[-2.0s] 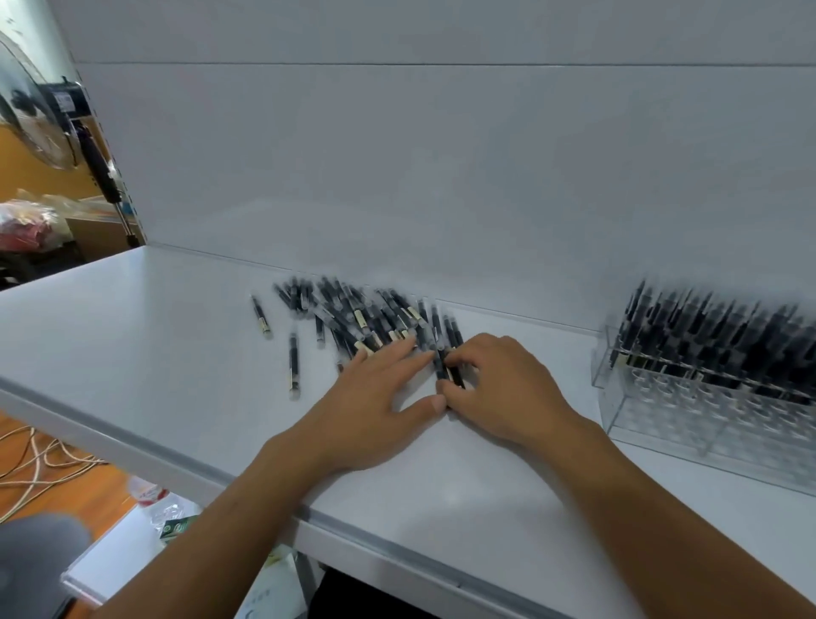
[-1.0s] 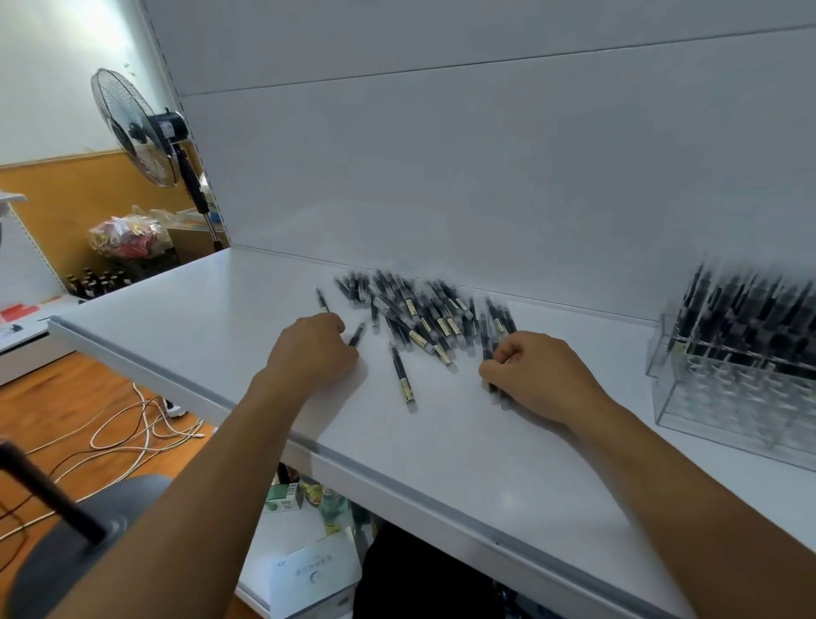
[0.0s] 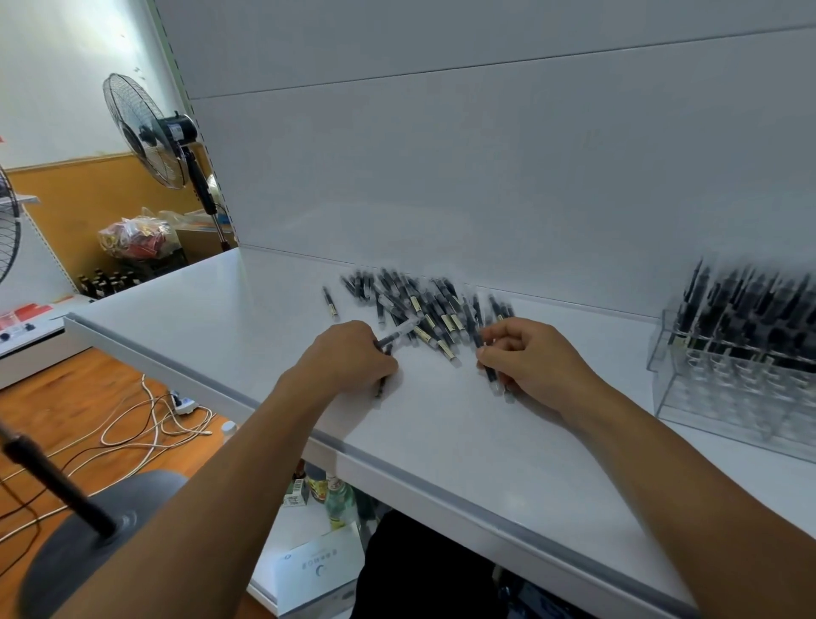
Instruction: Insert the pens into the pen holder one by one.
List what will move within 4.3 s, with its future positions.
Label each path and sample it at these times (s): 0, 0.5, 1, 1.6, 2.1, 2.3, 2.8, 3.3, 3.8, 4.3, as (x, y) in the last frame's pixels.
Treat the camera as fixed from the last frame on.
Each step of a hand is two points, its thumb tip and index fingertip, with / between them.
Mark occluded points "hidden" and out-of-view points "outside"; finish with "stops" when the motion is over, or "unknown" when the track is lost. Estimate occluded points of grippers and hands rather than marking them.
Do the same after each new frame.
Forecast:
black pen with clear cap: (483, 340) (508, 302) outside outside outside outside hidden hidden hidden hidden
black pen with clear cap: (389, 338) (398, 317) outside outside outside outside outside outside outside outside
black pen with clear cap: (384, 368) (397, 338) (751, 291) outside outside outside outside outside outside outside
left hand: (387, 364)/(371, 367) (411, 321)/(403, 338) (762, 305)/(780, 326) outside outside outside outside outside outside outside
right hand: (481, 353)/(477, 340) (502, 318)/(506, 317) outside outside outside outside outside outside outside outside

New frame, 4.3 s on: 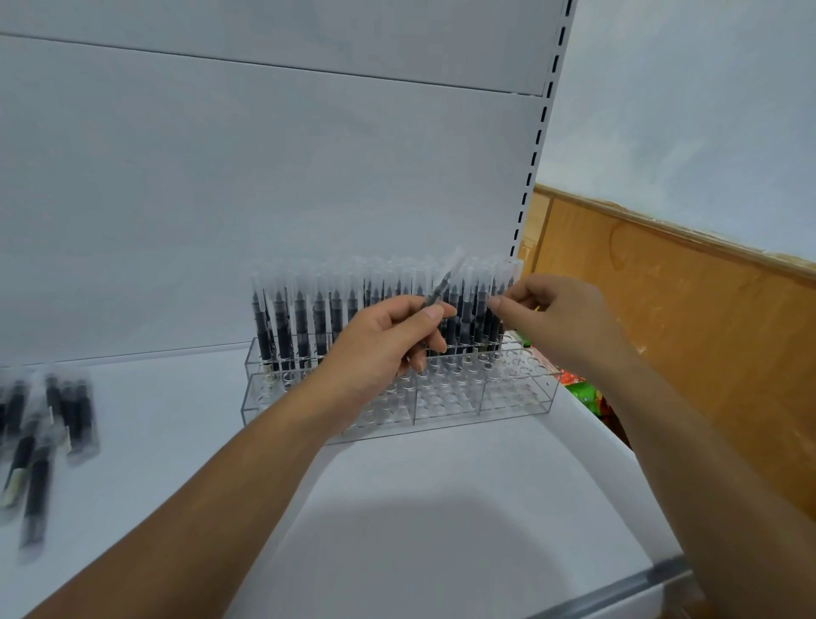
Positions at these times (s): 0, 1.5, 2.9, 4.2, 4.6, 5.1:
black pen with clear cap: (433, 296) (509, 311) hidden hidden hidden hidden
left hand: (438, 308)/(457, 308) (398, 403)/(416, 370) outside outside outside outside
right hand: (490, 293)/(497, 307) (512, 272)/(517, 281) outside/(14, 412) outside/(31, 505) outside/(56, 519) outside/(4, 473)

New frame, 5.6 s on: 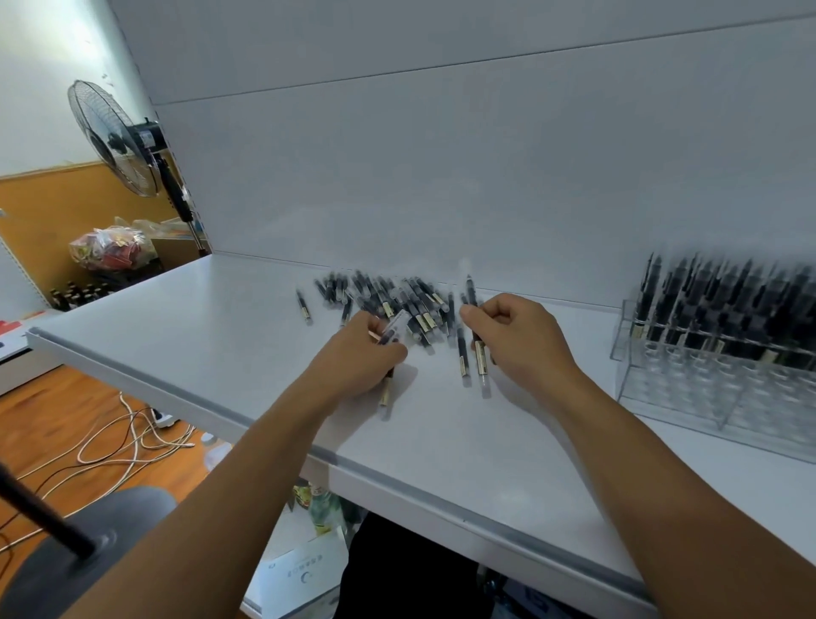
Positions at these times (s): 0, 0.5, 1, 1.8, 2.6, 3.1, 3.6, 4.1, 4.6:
black pen with clear cap: (474, 319) (677, 242) (680, 273) (654, 321) (644, 323) stops
black pen with clear cap: (389, 332) (503, 313) (558, 305) (563, 306) (584, 310) (566, 313) (585, 296) (607, 314) (703, 265)
black pen with clear cap: (388, 373) (517, 311) (576, 313) (582, 321) (630, 311) (738, 268) (717, 288) (678, 325) (660, 327)
left hand: (401, 347)/(391, 337) (527, 297)/(527, 293) (587, 304)/(588, 295) (600, 308)/(599, 298) (636, 312)/(639, 303) (586, 266)/(618, 278) (615, 281)/(639, 272) (646, 310)/(648, 308) (669, 347)/(642, 299)
right hand: (463, 303)/(474, 329) (668, 232)/(667, 242) (663, 274)/(673, 274) (637, 322)/(654, 327) (664, 296)/(654, 304) (774, 233)/(780, 236) (725, 258)/(739, 261) (678, 302)/(683, 299) outside

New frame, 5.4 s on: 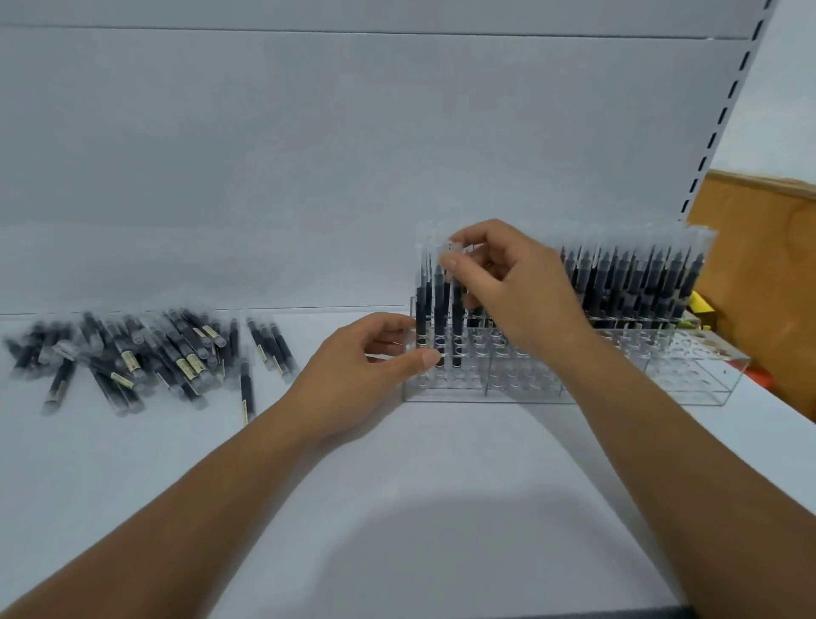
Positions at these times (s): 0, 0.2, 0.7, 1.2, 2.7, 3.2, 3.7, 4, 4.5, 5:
black pen with clear cap: hidden hidden hidden (271, 343) (299, 304) (296, 300) (250, 223) (384, 191) (522, 213) (496, 255)
black pen with clear cap: hidden hidden hidden hidden hidden (250, 335) (214, 268) (337, 277) (404, 296) (411, 291)
black pen with clear cap: hidden hidden hidden hidden hidden (256, 342) (231, 287) (353, 295) (425, 309) (433, 314)
left hand: (435, 350)/(422, 323) (433, 350)/(422, 323) (313, 354)/(313, 333) (246, 400)/(248, 364) (273, 369)/(244, 371) (245, 372)/(227, 371) (241, 324)/(241, 314) (357, 337)/(359, 318) (434, 351)/(434, 326) (443, 352)/(440, 327)
right hand: (444, 254)/(449, 248) (452, 256)/(466, 262) (392, 269)/(408, 290) (277, 355)/(290, 352) (306, 312)/(294, 332) (299, 319)/(286, 333) (251, 238)/(250, 275) (416, 230)/(386, 217) (508, 244)/(500, 239) (482, 279)/(488, 276)

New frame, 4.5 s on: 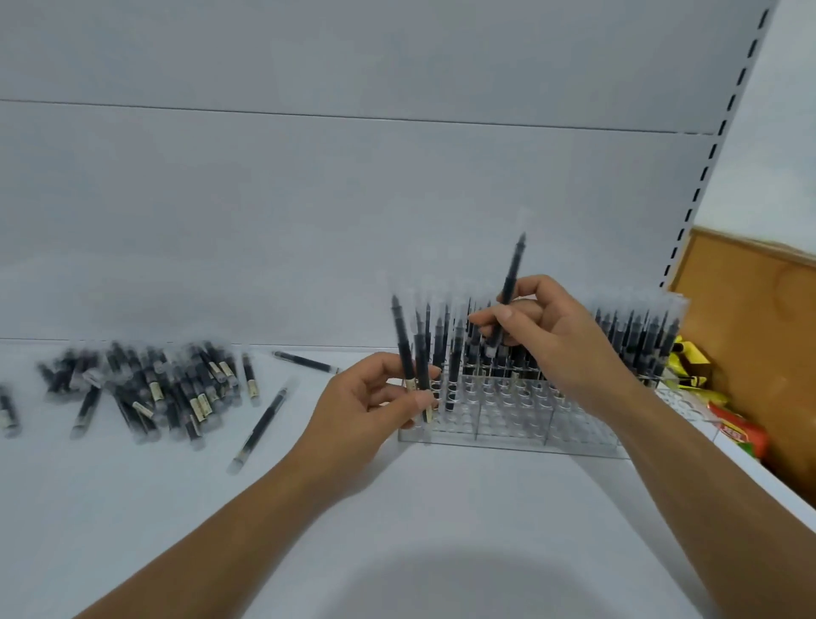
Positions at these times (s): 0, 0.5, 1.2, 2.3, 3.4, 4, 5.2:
black pen with clear cap: (509, 283) (486, 317) (474, 364) (476, 377) stops
black pen with clear cap: (404, 347) (412, 346) (433, 361) (512, 322) hidden (488, 365) (488, 365)
black pen with clear cap: (422, 361) (428, 367) (447, 385) (442, 369) (458, 374) (533, 326) (504, 363)
left hand: (428, 400)/(429, 377) (435, 402)/(434, 379) (450, 424)/(452, 399) (449, 421)/(454, 401) (457, 429)/(464, 404) (463, 445)/(466, 391) (398, 416)/(406, 371)
right hand: (497, 307)/(491, 301) (474, 334)/(480, 331) (464, 362)/(470, 369) (513, 308)/(518, 311) (470, 366)/(467, 363) (541, 299)/(546, 303) (504, 356)/(513, 366)

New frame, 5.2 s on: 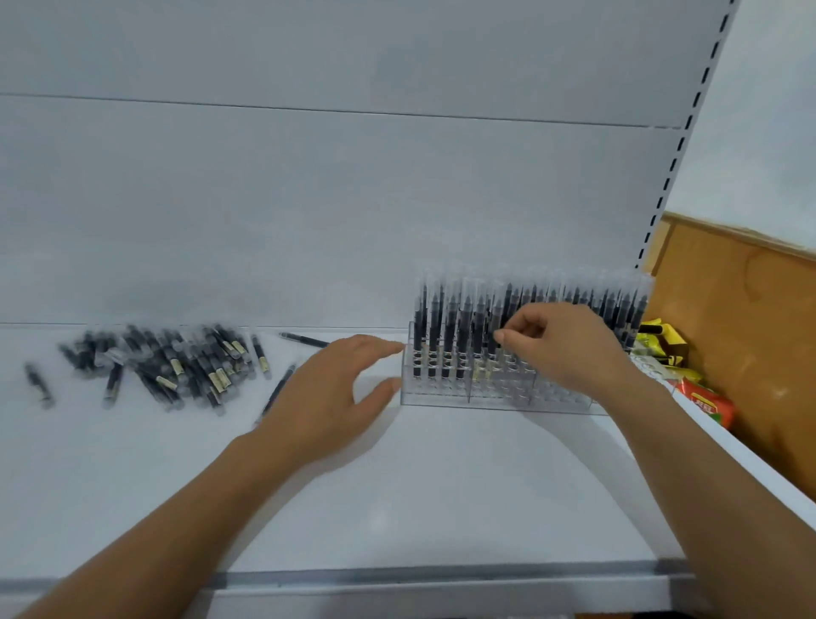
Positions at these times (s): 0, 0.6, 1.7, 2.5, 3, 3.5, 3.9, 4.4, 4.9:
black pen with clear cap: (277, 392) (271, 391) (236, 300) (285, 329) (275, 301) (368, 298) (477, 325) (487, 334) (491, 332)
black pen with clear cap: (306, 341) (298, 339) (301, 330) (301, 326) (303, 313) (487, 287) (541, 290) (518, 301) (506, 338)
black pen with clear cap: (260, 355) (260, 355) (260, 355) (272, 359) (281, 330) (383, 340) (488, 360) (490, 365) (494, 363)
left hand: (400, 380)/(406, 342) (277, 398)/(273, 385) (224, 329)/(226, 342) (273, 340)/(261, 341) (284, 308)/(277, 321) (378, 307)/(390, 307) (493, 335)/(500, 332) (500, 351)/(508, 348) (501, 349)/(510, 349)
right hand: (493, 328)/(501, 337) (304, 346)/(311, 338) (303, 342)/(297, 339) (306, 336)/(299, 333) (300, 327)/(298, 323) (470, 306)/(478, 294) (533, 294)/(530, 288) (510, 307)/(514, 303) (500, 337)/(516, 346)

